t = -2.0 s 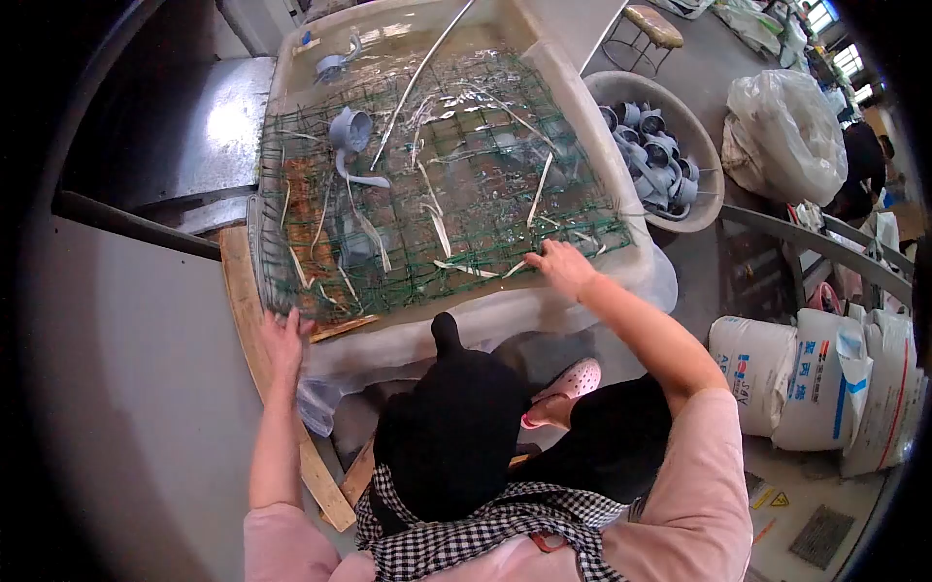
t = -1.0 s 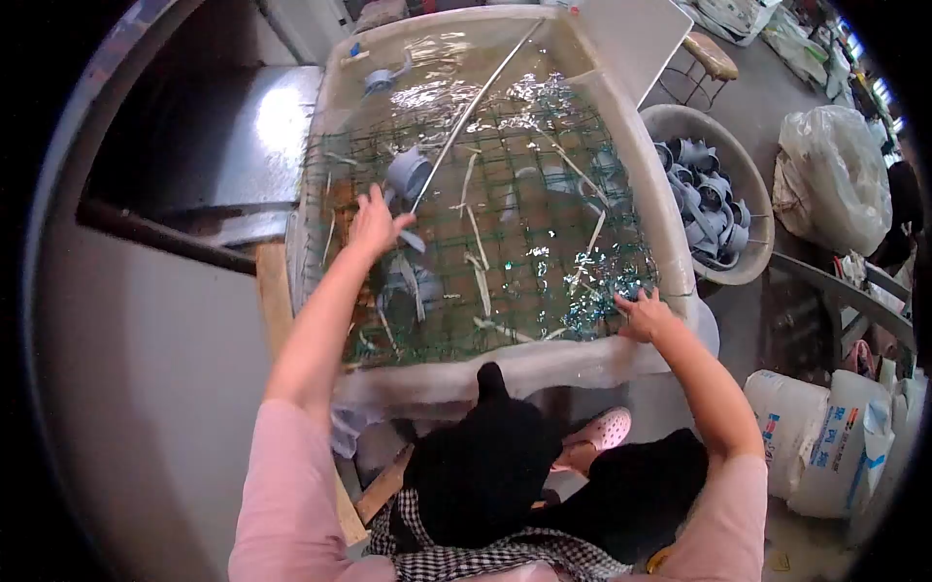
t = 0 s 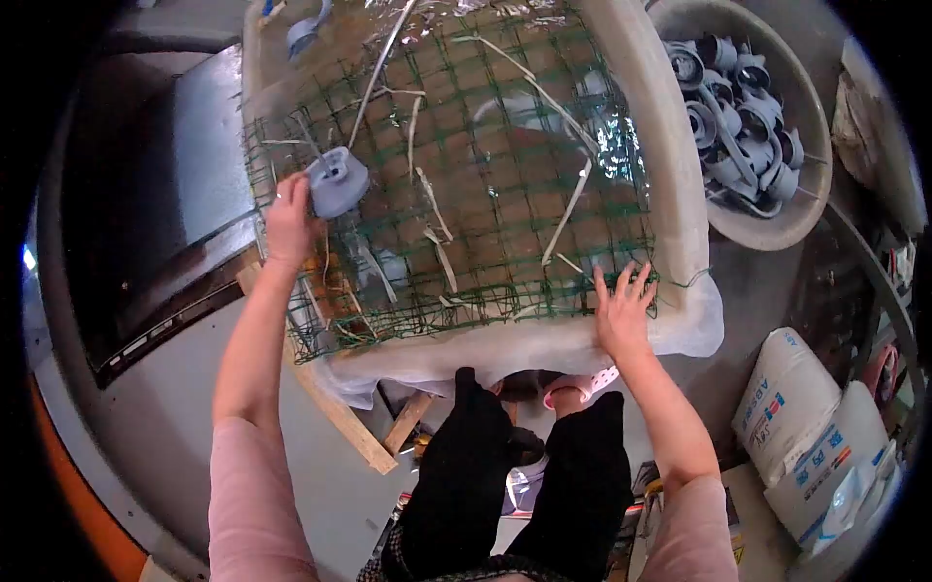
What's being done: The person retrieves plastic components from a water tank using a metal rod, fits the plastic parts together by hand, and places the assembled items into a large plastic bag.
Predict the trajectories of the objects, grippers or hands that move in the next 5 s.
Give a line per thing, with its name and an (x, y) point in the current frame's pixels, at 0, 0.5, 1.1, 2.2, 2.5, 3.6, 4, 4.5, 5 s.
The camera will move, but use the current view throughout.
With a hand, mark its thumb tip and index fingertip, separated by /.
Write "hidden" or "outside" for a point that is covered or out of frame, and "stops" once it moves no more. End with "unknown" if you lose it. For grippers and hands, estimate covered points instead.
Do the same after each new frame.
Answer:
green wire mesh: (459, 189) (464, 176) (464, 176) (415, 212) (422, 222) (446, 195) stops
gray plastic cap with strap: (336, 183) (297, 1) outside stops
left hand: (312, 213)/(309, 177) (262, 38)/(217, 33) (357, 357)/(314, 346) (322, 347)/(313, 343) (323, 342)/(321, 342) (325, 386)/(329, 388) (363, 513)/(360, 511) outside unknown
right hand: (602, 306)/(600, 268) (624, 352)/(631, 312) (649, 219)/(659, 174) (604, 204)/(603, 144) (610, 221)/(599, 158) (596, 241)/(606, 184) (756, 487)/(801, 412) unknown

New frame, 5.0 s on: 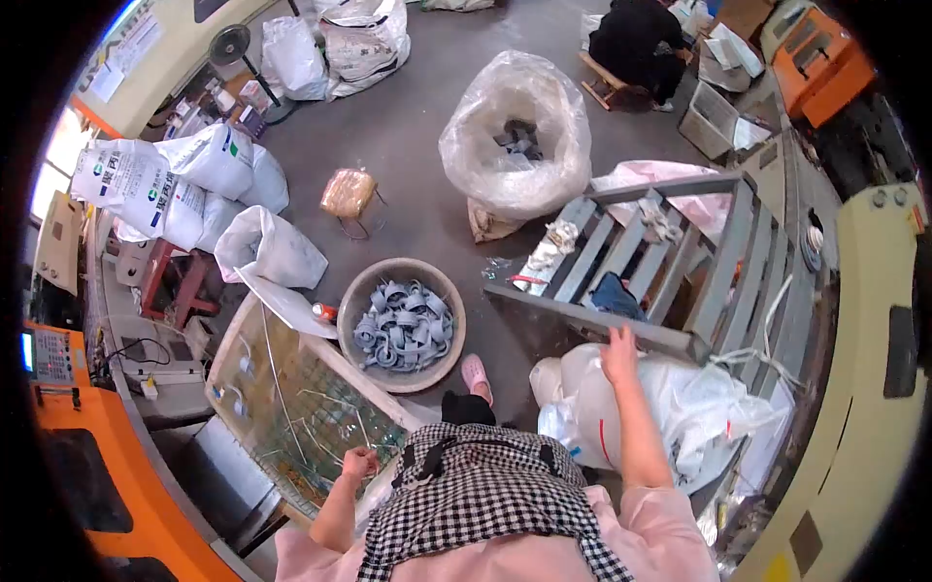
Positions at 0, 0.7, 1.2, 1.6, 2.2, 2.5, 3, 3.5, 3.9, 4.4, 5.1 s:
gray plastic cap with strap: (245, 364) (245, 364) (245, 364) (245, 364) (245, 364) (245, 364) (245, 364) (245, 364) (245, 364) (249, 364) (265, 385)
left hand: (374, 451)/(375, 456) (359, 391)/(361, 384) (357, 225)/(361, 229) (342, 258)/(346, 262) (301, 170)/(305, 172) (312, 129)/(317, 131) (305, 154)/(309, 151) (228, 211)/(233, 211) (204, 249)/(207, 249) (222, 261)/(224, 260) (223, 267)/(224, 265)
right hand: (605, 350)/(613, 329) (541, 240)/(549, 235) (491, 124)/(496, 123) (384, 91)/(384, 88) (358, 72)/(358, 73) (296, 67)/(295, 67) (225, 146)/(223, 152) (188, 247)/(186, 256) (211, 332)/(212, 339) (254, 365)/(252, 365) (241, 410)/(233, 417)

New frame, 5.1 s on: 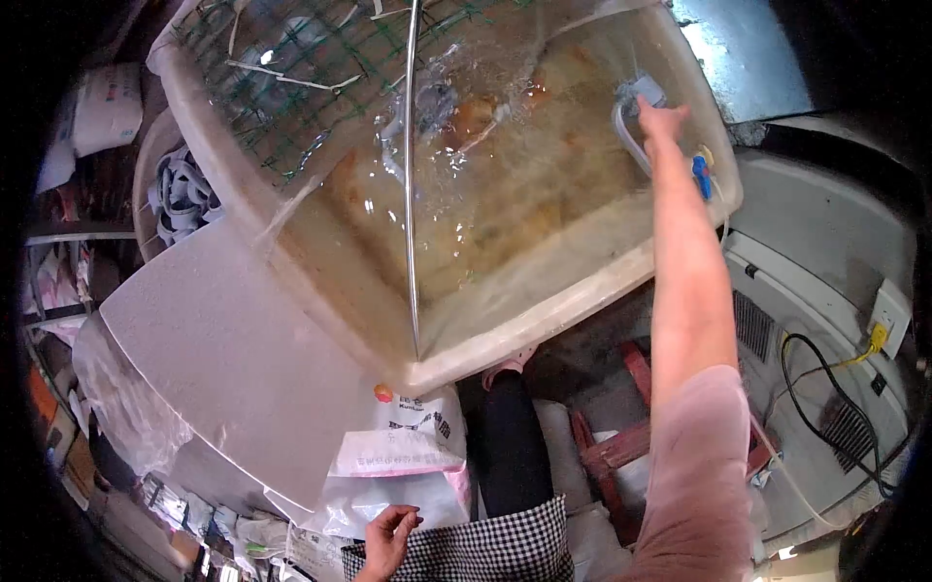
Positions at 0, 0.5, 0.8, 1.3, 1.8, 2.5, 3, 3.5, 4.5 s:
long metal rod: (409, 167) (409, 167) (409, 167) (466, 181) (641, 378) (543, 240) (542, 277) (427, 206) (474, 199)
gray plastic cap with strap: (644, 95) (512, 115) (427, 93) (427, 93) (427, 93) hidden hidden hidden hidden
left hand: (410, 515)/(412, 512) (407, 515)/(410, 512) (392, 523)/(397, 519) (353, 546)/(358, 542) (366, 573)/(372, 568) (358, 556)/(363, 551) (360, 556)/(364, 550) (355, 544)/(358, 538) (348, 545)/(353, 542)
right hand: (640, 100)/(677, 97) (508, 133)/(529, 115) (399, 145)/(449, 108) (454, 212)/(472, 194) (709, 459)/(714, 429) (523, 233)/(526, 206) (542, 293)/(539, 262) (413, 202)/(421, 184) (473, 218)/(480, 194)

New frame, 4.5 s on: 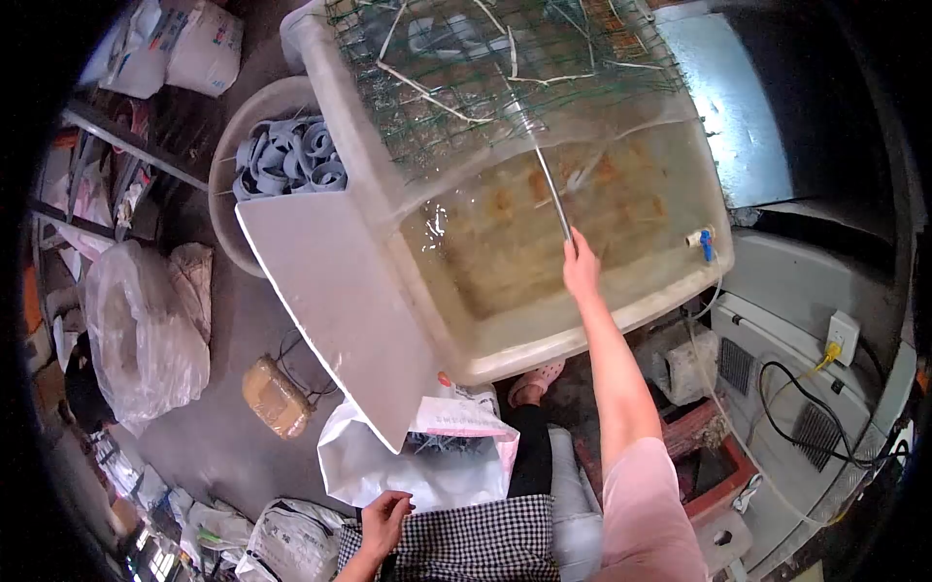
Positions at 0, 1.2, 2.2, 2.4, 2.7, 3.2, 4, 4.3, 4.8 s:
long metal rod: (568, 233) (588, 198) (592, 226) (582, 222) (595, 278) (553, 232) (620, 311) (639, 383) (551, 279)
left hand: (406, 500)/(410, 499) (424, 498)/(427, 496) (422, 511)/(425, 508) (422, 509)/(424, 506) (416, 508)/(418, 506) (414, 498)/(418, 495) (415, 502)/(418, 500) (415, 510)/(419, 507) (390, 524)/(392, 517)
right hand: (568, 244)/(572, 230) (577, 193)/(585, 179) (584, 224)/(589, 210) (574, 218)/(578, 202) (593, 290)/(598, 273) (548, 233)/(552, 219) (614, 345)/(621, 323) (651, 446)/(656, 427) (586, 377)/(597, 356)

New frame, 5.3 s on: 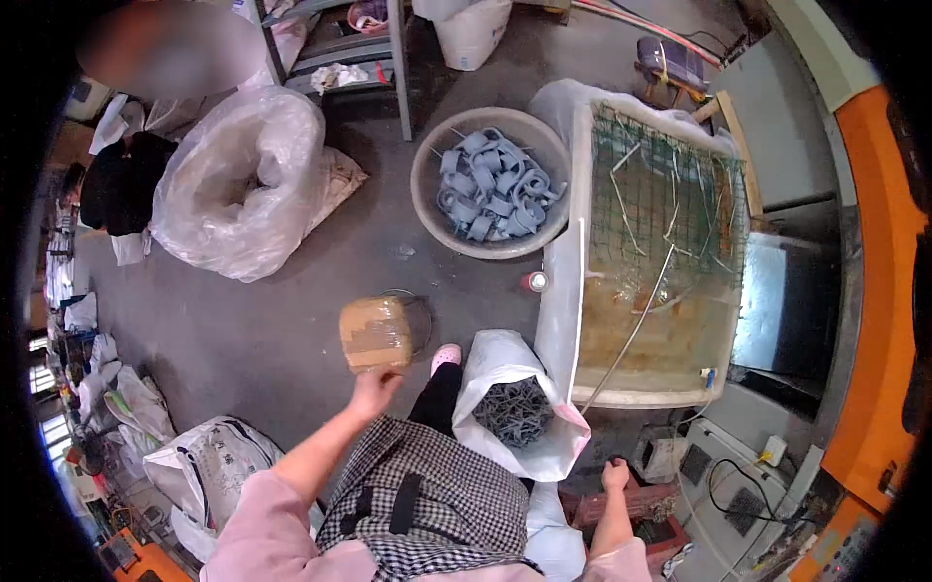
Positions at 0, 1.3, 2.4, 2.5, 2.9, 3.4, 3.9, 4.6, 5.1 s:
left hand: (398, 381)/(397, 375) (281, 459)/(280, 453) (216, 322)/(218, 325) (230, 317)/(228, 321) (268, 281)/(263, 291) (236, 219)/(243, 228) (246, 187)/(249, 195) unknown
right hand: (605, 462)/(614, 461) (549, 493)/(559, 491) (477, 367)/(508, 360) (470, 329)/(493, 322) (483, 230)/(496, 227) (477, 242)/(489, 248) (399, 269)/(412, 277) (394, 316)/(409, 323) (479, 371)/(500, 379)

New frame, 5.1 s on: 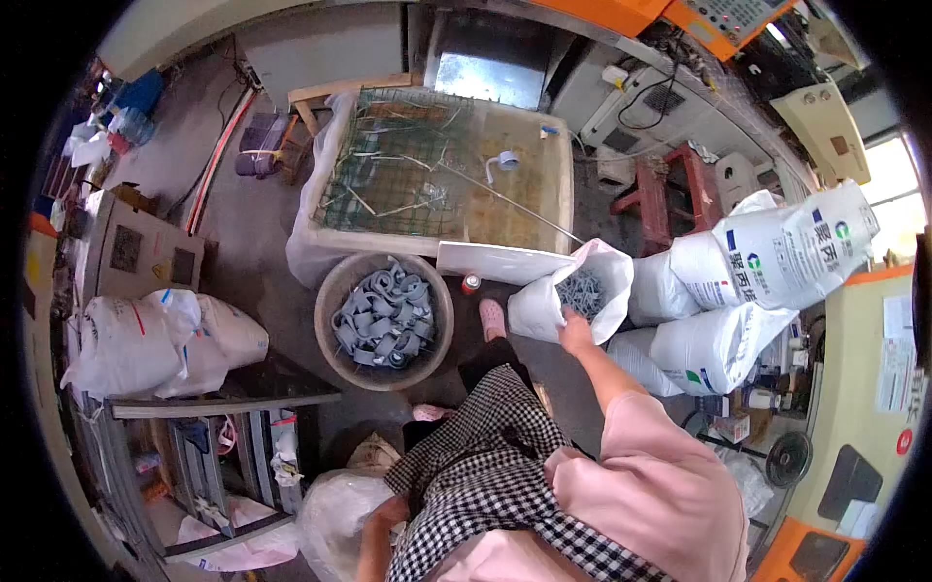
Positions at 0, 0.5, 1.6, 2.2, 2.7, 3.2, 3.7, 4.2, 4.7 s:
long metal rod: (513, 202) (513, 202) (609, 180) (567, 182) (535, 188) (578, 182) (522, 202) stops
gray plastic cap with strap: (507, 160) (507, 160) (507, 160) (491, 156) (456, 164) hidden hidden hidden hidden
right hand: (557, 328)/(562, 313) (553, 233)/(557, 227) (633, 219)/(633, 218) (570, 198)/(572, 200) (521, 191)/(521, 190) (614, 201)/(617, 202) (555, 221)/(553, 218) (597, 272)/(602, 261) (600, 419)/(602, 413)

